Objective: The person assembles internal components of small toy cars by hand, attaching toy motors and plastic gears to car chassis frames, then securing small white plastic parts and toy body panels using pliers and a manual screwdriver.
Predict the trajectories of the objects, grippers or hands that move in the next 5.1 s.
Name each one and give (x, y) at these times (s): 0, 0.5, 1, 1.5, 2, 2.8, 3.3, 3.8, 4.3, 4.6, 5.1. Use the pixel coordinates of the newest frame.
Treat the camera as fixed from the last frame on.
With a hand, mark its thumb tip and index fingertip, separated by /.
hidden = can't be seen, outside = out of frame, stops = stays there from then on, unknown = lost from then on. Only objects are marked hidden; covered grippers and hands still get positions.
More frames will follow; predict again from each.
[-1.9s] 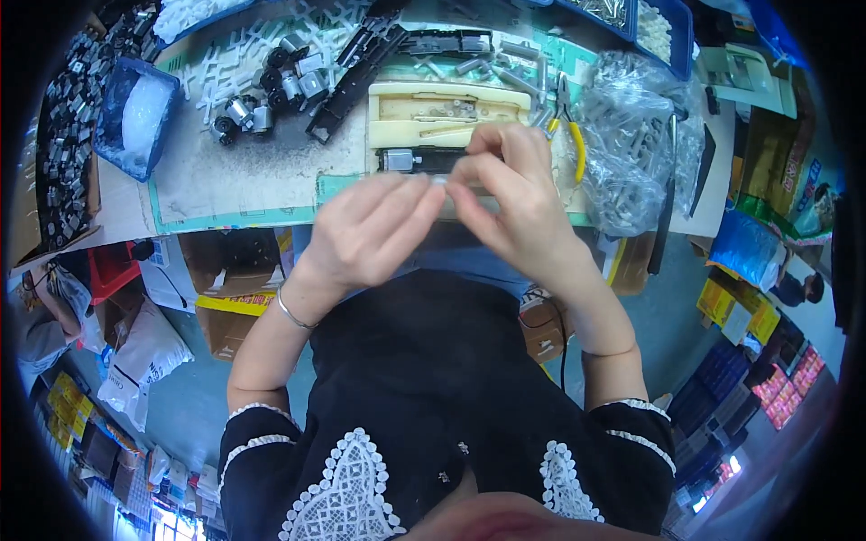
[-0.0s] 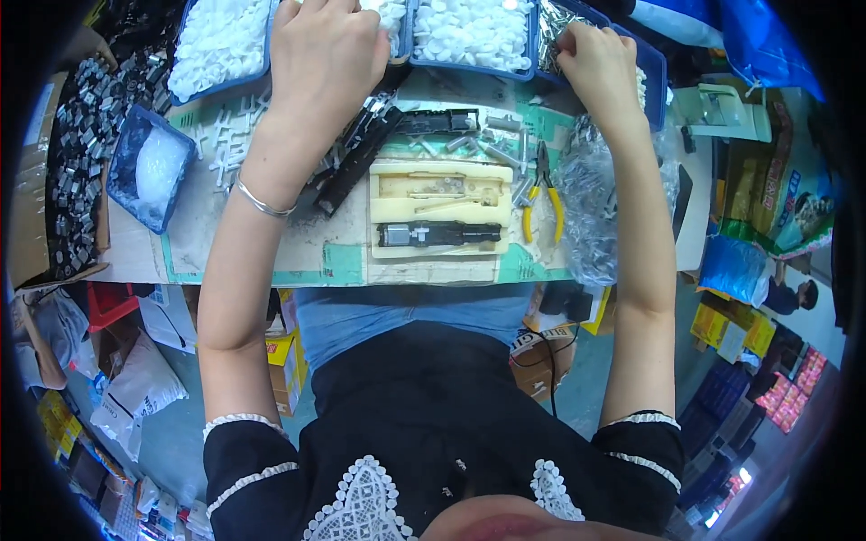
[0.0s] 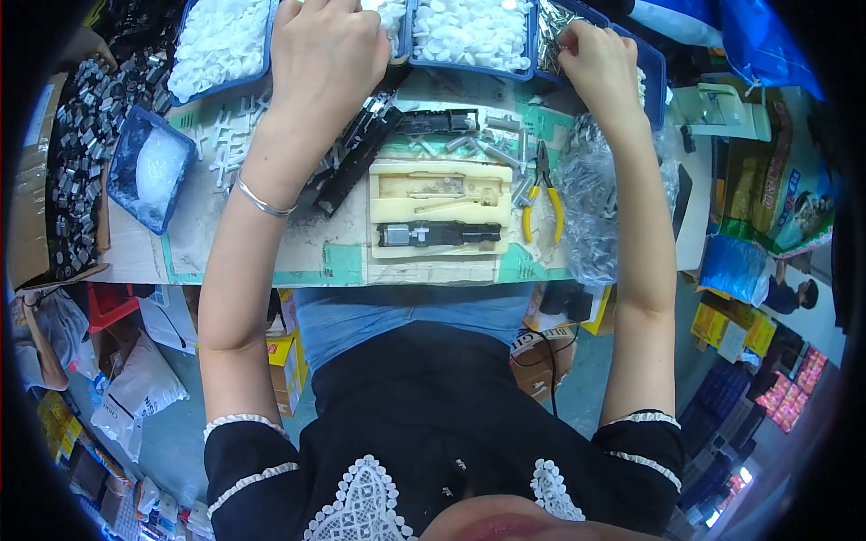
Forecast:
small white plastic gear: hidden (407, 66) (453, 170) (459, 211) (440, 234) (432, 237) stops
thin metal axle pin: hidden (537, 76) (469, 174) (463, 216) hidden hidden hidden hidden hidden hidden hidden
left hand: (381, 30)/(368, 31) (399, 85)/(392, 88) (440, 191)/(440, 187) (448, 226)/(425, 181) (407, 274)/(405, 237) (410, 277)/(416, 244) (349, 196)/(335, 175) (255, 26)/(248, 18) (258, 22)/(244, 23) (260, 19)/(246, 19) (372, 93)/(362, 83)
right hand: (567, 49)/(568, 47) (562, 74)/(560, 68) (475, 188)/(513, 195) (471, 224)/(474, 209) (457, 239)/(457, 232) (473, 239)/(464, 222) (563, 56)/(565, 49) (569, 47)/(564, 41) (582, 41)/(582, 32) (584, 39)/(583, 31) (456, 127)/(472, 119)

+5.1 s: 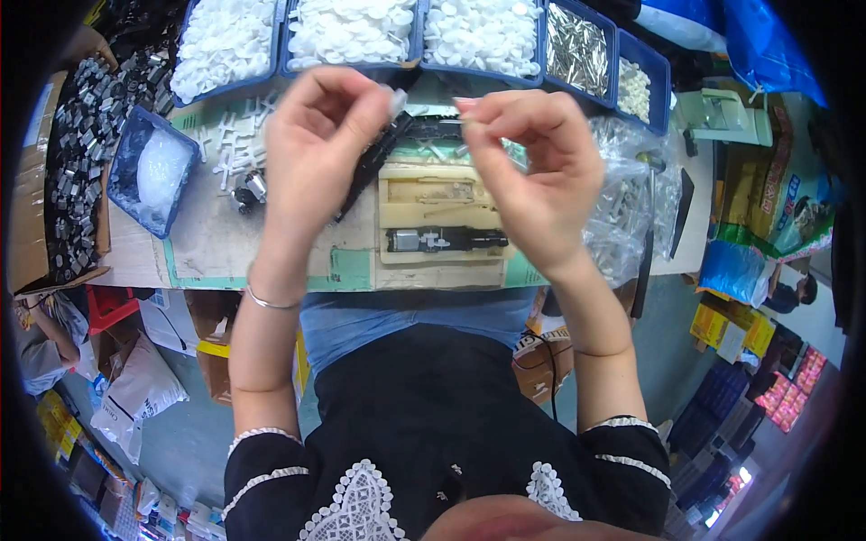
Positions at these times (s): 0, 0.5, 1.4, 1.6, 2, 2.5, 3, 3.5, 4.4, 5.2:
white plastic gear: (398, 103) (444, 175) (450, 237) stops
thin metal axle pin: (455, 122) (456, 181) hidden hidden hidden hidden hidden hidden hidden hidden
white cross-shaped plastic plunger: hidden hidden hidden hidden hidden hidden hidden (302, 123) (137, 199) (267, 206)
gray plastic cylinder: hidden hidden hidden hidden hidden hidden hidden hidden (539, 152) (456, 203)
left hand: (382, 97)/(372, 86) (419, 173)/(411, 148) (424, 268)/(433, 248) (424, 270)/(432, 248) (442, 280)/(451, 246) (320, 110)/(312, 87) (326, 102)/(319, 93) (294, 132)/(290, 118) (132, 202)/(131, 190) (253, 211)/(248, 189)
right hand: (469, 133)/(485, 125) (461, 195)/(475, 196) (465, 247)/(470, 239) (469, 249)/(471, 241) (470, 247)/(469, 233) (560, 174)/(559, 153) (554, 122)/(551, 107) (551, 126)/(552, 113) (540, 157)/(548, 141) (462, 239)/(465, 197)

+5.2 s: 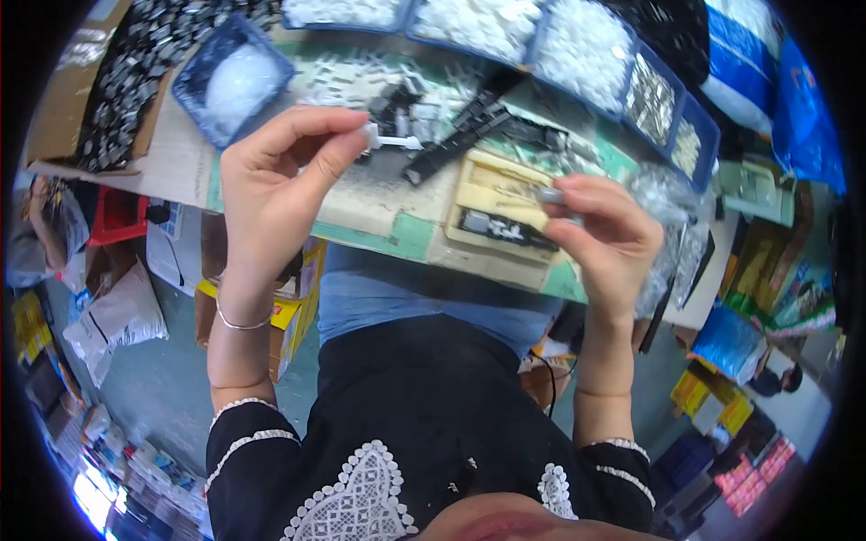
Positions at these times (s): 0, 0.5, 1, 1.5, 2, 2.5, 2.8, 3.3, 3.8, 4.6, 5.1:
white cross-shaped plastic plunger: (388, 139) (512, 191) (510, 220) (519, 233) (519, 230) (522, 233) (522, 233) hidden hidden hidden hidden
gray plastic cylinder: (552, 196) (541, 201) (530, 232) (536, 242) (533, 238) (546, 241) (546, 241) hidden hidden hidden hidden
black plastic cover panel: (456, 145) (456, 145) (456, 145) (456, 145) (456, 145) (466, 146) (499, 284) (527, 239) (521, 233) (530, 235) (529, 236)
small hammer with yellow tip: hidden (686, 241) (686, 241) (686, 241) (686, 241) (686, 241) (686, 241) (686, 241) (688, 221) (598, 257) (593, 278)
left hand: (357, 143)/(361, 120) (475, 186)/(482, 168) (490, 222)/(498, 194) (483, 253)/(501, 233) (487, 250)/(502, 232) (417, 182)/(420, 173) (461, 281)/(469, 259) (485, 249)/(512, 228) (490, 245)/(513, 225) (502, 237)/(506, 227) (500, 240)/(504, 226)
right hand: (544, 231)/(561, 194) (538, 240)/(558, 197) (537, 260)/(551, 232) (540, 268)/(548, 246) (541, 260)/(549, 242) (568, 240)/(576, 222) (526, 298)/(521, 263) (667, 240)/(690, 225) (680, 224)/(695, 209) (593, 269)/(599, 243) (567, 284)/(582, 252)

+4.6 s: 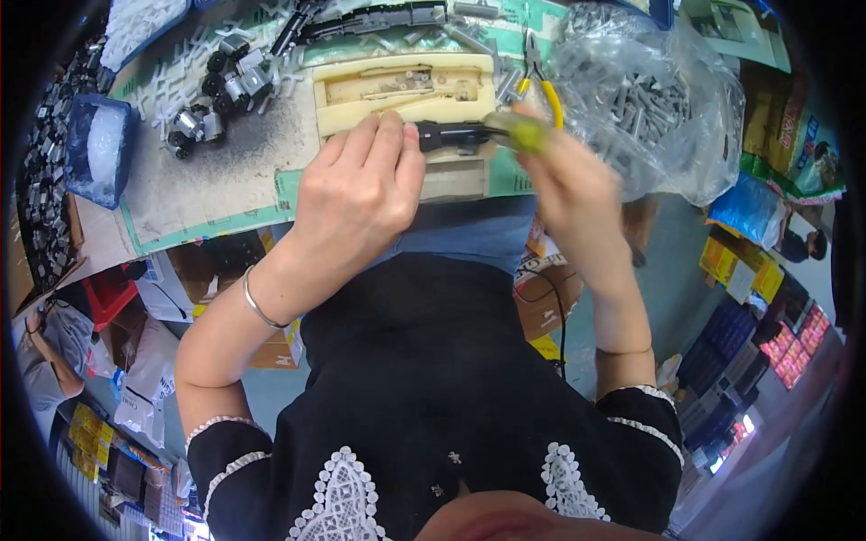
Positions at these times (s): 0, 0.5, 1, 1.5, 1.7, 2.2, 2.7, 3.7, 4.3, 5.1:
black chassis frame with motor: (425, 142) (425, 142) (425, 142) (425, 142) (425, 142) (425, 142) (425, 142) (396, 137) (407, 148) hidden
black plastic cover panel: (425, 135) (423, 138) (419, 138) (373, 149) (373, 149) (373, 149) (373, 149) (399, 113) (410, 144) hidden
small hammer with yellow tip: (517, 133) (506, 169) (539, 134) (381, 129) (359, 159) (291, 132) (710, 84) (689, 78) (689, 78) hidden
yellow-handled pliers: (533, 77) (533, 77) (533, 77) (533, 77) (533, 77) (533, 77) (533, 77) (568, 94) (476, 177) (542, 86)
left hand: (401, 151)/(399, 138) (401, 155)/(397, 137) (405, 162)/(404, 133) (410, 216)/(405, 207) (416, 218)/(408, 203) (419, 214)/(414, 199) (416, 172)/(431, 135) (399, 120)/(420, 84) (410, 157)/(411, 114) (251, 248)/(249, 235)
right hand: (536, 151)/(533, 114) (502, 182)/(503, 133) (539, 151)/(538, 146) (427, 141)/(424, 105) (411, 156)/(407, 126) (356, 121)/(347, 96) (707, 102)/(719, 85) (571, 134)/(554, 140) (474, 228)/(492, 208) outside

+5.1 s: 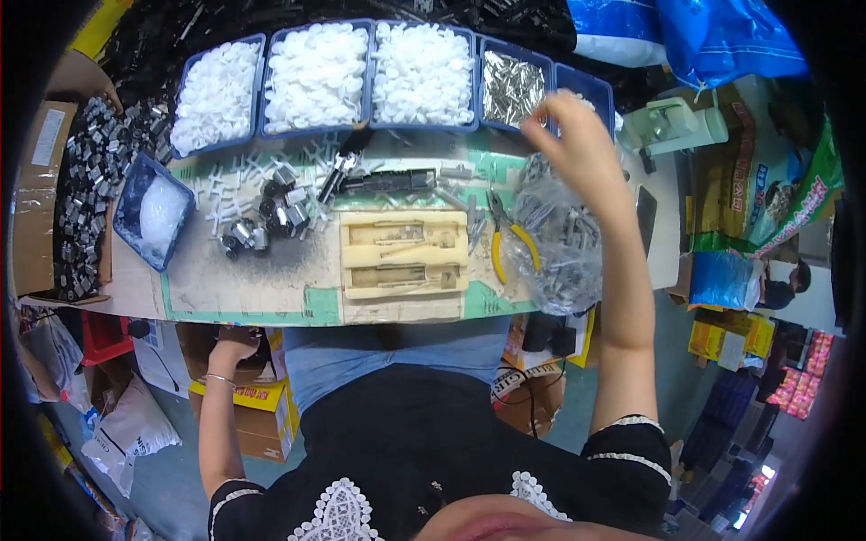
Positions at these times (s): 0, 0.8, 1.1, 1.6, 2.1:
empty black chassis frame: hidden (515, 11) (419, 201) (404, 269) (404, 272)
small silver toy motor: hidden hidden hidden (294, 211) (279, 228)
left hand: (257, 342)/(256, 330) (326, 374)/(325, 349) (298, 238)/(295, 208) (305, 224)/(293, 200) (264, 236)/(274, 207)
right hand: (530, 128)/(540, 124) outside/(500, 1) (466, 199)/(461, 192) (454, 282)/(439, 272) (456, 295)/(432, 264)

